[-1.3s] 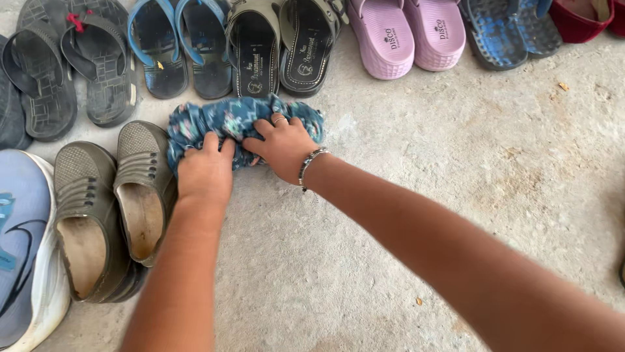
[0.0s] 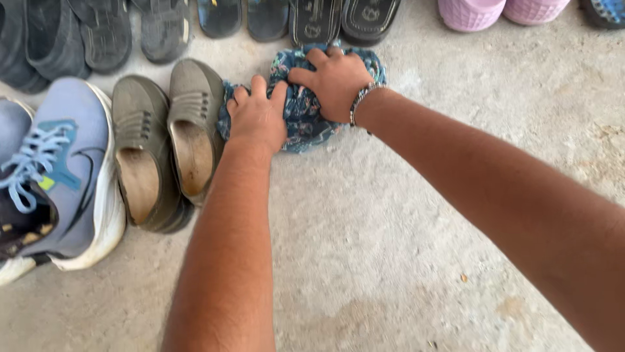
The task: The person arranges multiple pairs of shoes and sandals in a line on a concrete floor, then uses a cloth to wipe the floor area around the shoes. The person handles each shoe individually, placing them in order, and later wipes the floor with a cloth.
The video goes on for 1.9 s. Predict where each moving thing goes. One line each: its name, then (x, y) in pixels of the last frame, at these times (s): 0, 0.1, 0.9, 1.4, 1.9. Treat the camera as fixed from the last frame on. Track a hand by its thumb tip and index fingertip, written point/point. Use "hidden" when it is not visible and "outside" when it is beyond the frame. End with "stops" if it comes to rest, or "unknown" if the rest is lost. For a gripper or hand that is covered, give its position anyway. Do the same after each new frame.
blue floral cloth: (301, 100) (299, 105) (314, 137) (305, 134) (305, 134)
left hand: (275, 127)/(281, 86) (279, 139)/(282, 95) (287, 165)/(294, 132) (288, 174)/(286, 133) (286, 170)/(286, 132)
right hand: (323, 106)/(290, 77) (324, 114)/(290, 85) (339, 150)/(303, 117) (328, 145)/(295, 109) (326, 142)/(295, 110)

